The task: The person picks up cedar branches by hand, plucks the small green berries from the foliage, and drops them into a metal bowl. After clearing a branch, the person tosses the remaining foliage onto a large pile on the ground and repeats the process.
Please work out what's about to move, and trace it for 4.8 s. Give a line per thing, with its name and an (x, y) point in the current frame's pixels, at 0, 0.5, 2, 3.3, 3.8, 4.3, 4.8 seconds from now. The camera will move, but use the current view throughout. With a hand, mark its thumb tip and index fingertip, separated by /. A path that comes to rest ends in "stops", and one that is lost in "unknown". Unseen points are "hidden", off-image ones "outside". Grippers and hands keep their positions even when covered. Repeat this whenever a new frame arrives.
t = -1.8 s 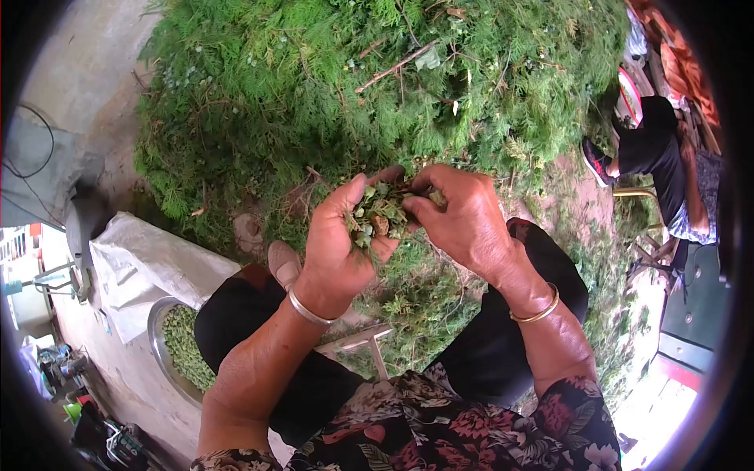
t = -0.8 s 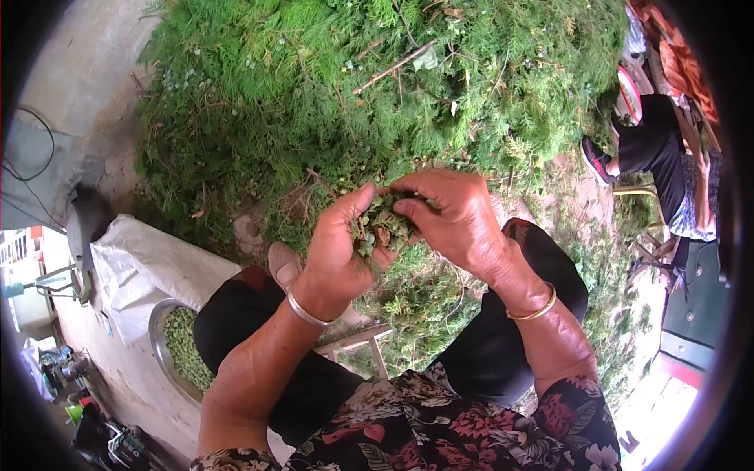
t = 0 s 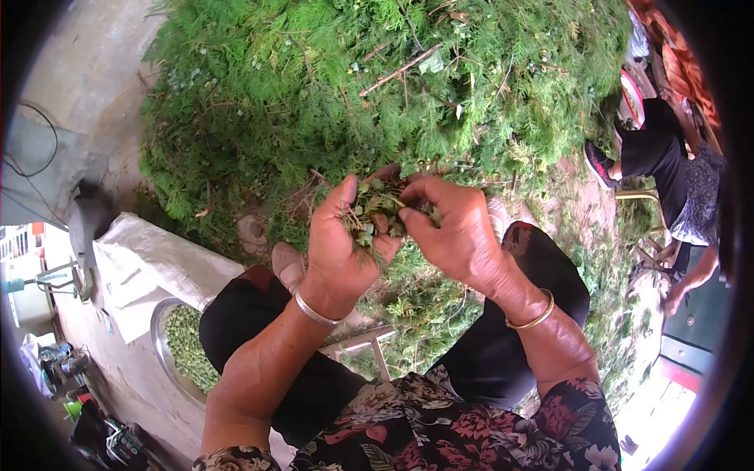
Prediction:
bunch of cedar bits and berries: (376, 211) (363, 200) (373, 227) (377, 224) (384, 239) stops
handful of green berries: hidden hidden (404, 199) (464, 212) (454, 206) (476, 204) hidden
left hand: (351, 175)/(395, 169) (330, 166)/(375, 159) (392, 201)/(393, 200) (370, 173)/(409, 195) (406, 204)/(414, 215) (381, 178)/(424, 209) (378, 175)/(413, 211)
right hand: (412, 212)/(411, 200) (428, 202)/(421, 182) (413, 190)/(406, 194) (448, 186)/(430, 186) (416, 208)/(414, 202) (461, 158)/(451, 167) (414, 223)/(403, 213)

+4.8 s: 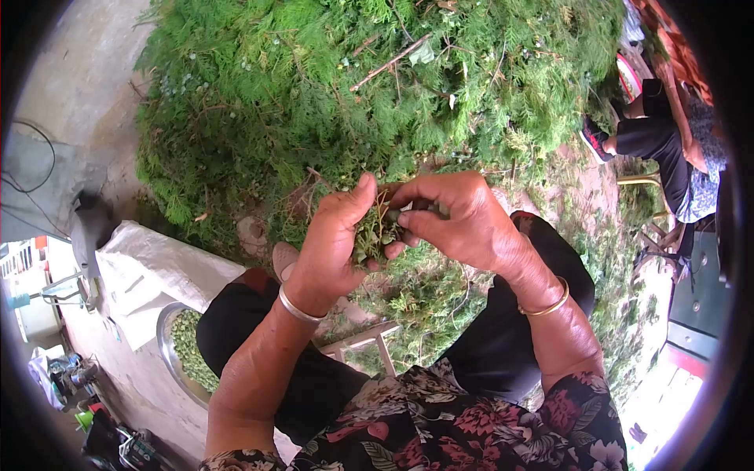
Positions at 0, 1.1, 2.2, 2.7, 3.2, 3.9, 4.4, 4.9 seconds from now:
thin pale twig: hidden (370, 213) (387, 222) (377, 217) (381, 208) (394, 163) hidden hidden
left hand: (365, 171)/(403, 205) (336, 163)/(388, 188) (357, 167)/(406, 204) (350, 163)/(399, 192) (365, 171)/(405, 206) (390, 202)/(396, 204) (395, 196)/(394, 195) (388, 193)/(396, 206)
right hand: (405, 218)/(393, 207) (441, 159)/(425, 167) (426, 187)/(423, 187) (437, 173)/(423, 176) (420, 206)/(416, 207) (425, 191)/(424, 206) (414, 209)/(415, 209) (431, 204)/(430, 197)

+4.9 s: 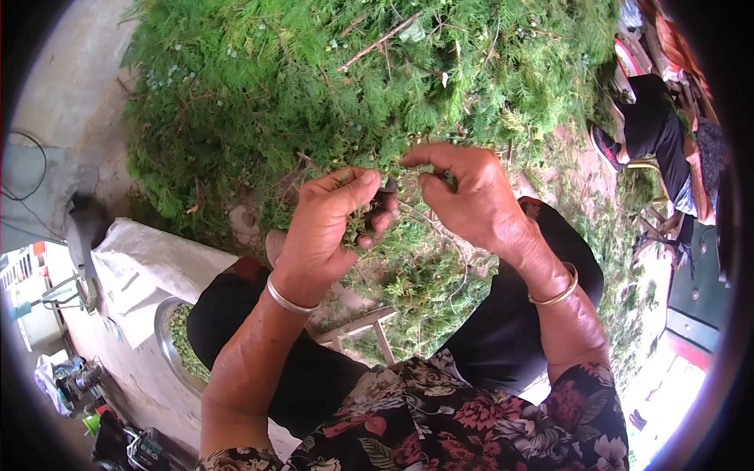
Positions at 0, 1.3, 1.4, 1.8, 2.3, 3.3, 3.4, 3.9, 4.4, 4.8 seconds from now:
bunch of cedar bits and berries: (358, 224) (371, 210) (371, 208) (362, 206) (366, 200) (375, 211) (368, 206) hidden hidden hidden
handful of green berries: hidden (472, 191) (469, 185) hidden hidden (431, 175) (438, 169) (397, 243) (127, 436) hidden
left hand: (376, 173)/(384, 187) (328, 145)/(408, 179) (327, 143)/(408, 177) (312, 141)/(404, 165) (312, 141)/(401, 160) (351, 145)/(411, 172) (346, 145)/(399, 171) (322, 171)/(334, 197) (225, 191)/(243, 208) (161, 265)/(184, 261)
right hand: (423, 185)/(422, 177) (449, 166)/(428, 168) (455, 159)/(434, 164) (419, 191)/(412, 192) (423, 172)/(418, 173) (399, 192)/(388, 183) (411, 185)/(399, 181) (361, 208)/(356, 182) (108, 427)/(111, 409) (99, 410)/(111, 406)

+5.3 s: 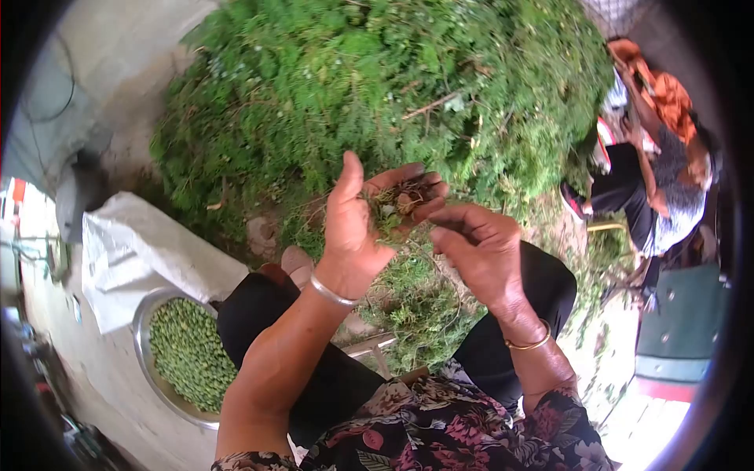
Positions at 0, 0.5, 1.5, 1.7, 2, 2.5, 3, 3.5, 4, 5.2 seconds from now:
bunch of cedar bits and berries: (394, 205) (452, 207) hidden hidden hidden hidden hidden hidden hidden hidden
left hand: (345, 152)/(421, 168) (415, 157)/(470, 184) (400, 268)/(407, 261) (414, 265)/(414, 262) (411, 264)/(411, 260) (404, 254)/(403, 249) (407, 240)/(404, 238) (406, 234)/(406, 235) (412, 236)/(411, 238) (411, 228)/(411, 227)
right hand: (436, 233)/(433, 217) (448, 234)/(451, 216) (543, 196)/(539, 211) (555, 192)/(546, 209) (558, 205)/(548, 221) (545, 197)/(540, 215) (543, 204)/(539, 219) (541, 207)/(539, 219) (538, 208)/(537, 219) (537, 211)/(529, 217)

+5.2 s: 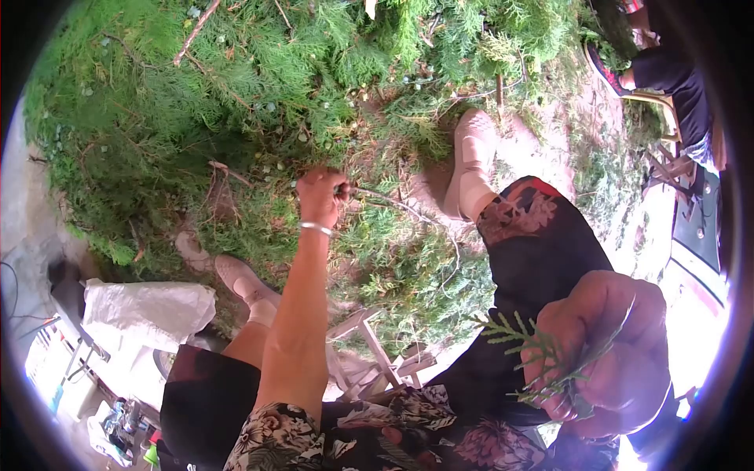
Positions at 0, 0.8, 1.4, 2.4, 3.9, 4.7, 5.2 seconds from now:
small green cedar sprig: (550, 359) (514, 382) (490, 393) (490, 384) (455, 443) hidden hidden
small handful of cedar berries: hidden hidden hidden hidden (315, 224) (228, 375) (311, 436)
left hand: (343, 178)/(344, 175) (369, 222)/(367, 225) (314, 247)/(311, 251) (313, 208)/(308, 209) (313, 199)/(314, 200) (195, 359)/(196, 330) (297, 432)/(285, 399)
right hand: (583, 351)/(554, 343) (549, 399)/(544, 368) (531, 418)/(528, 377) (518, 404)/(525, 368) (475, 437)/(479, 396) (378, 405)/(398, 402) (379, 445)/(397, 427)

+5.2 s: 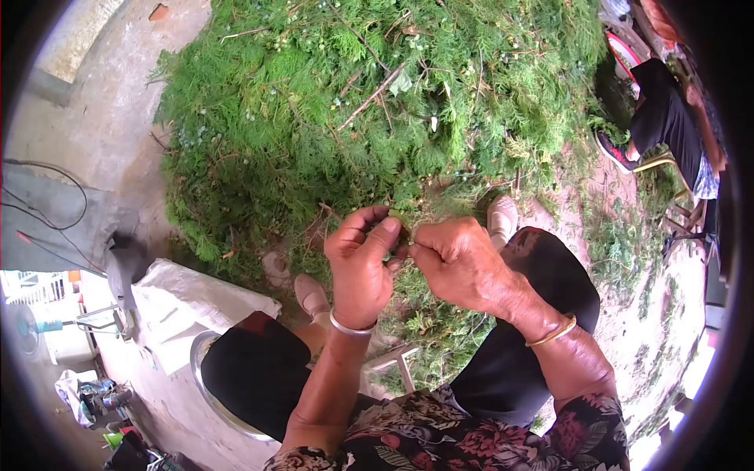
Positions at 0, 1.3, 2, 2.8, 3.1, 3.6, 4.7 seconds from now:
small handful of cedar berries: (392, 241) (385, 231) (387, 231) (399, 264) hidden hidden (379, 268)
left hand: (394, 221)/(394, 210) (375, 217)/(383, 209) (375, 213)/(378, 208) (398, 246)/(401, 240) (427, 239)/(428, 229) (412, 246)/(406, 251) (372, 256)/(389, 252)
right hand: (418, 253)/(427, 257) (414, 258)/(422, 252) (418, 244)/(419, 243) (432, 195)/(424, 218) (426, 202)/(422, 221) (419, 231)/(416, 223) (422, 229)/(424, 235)

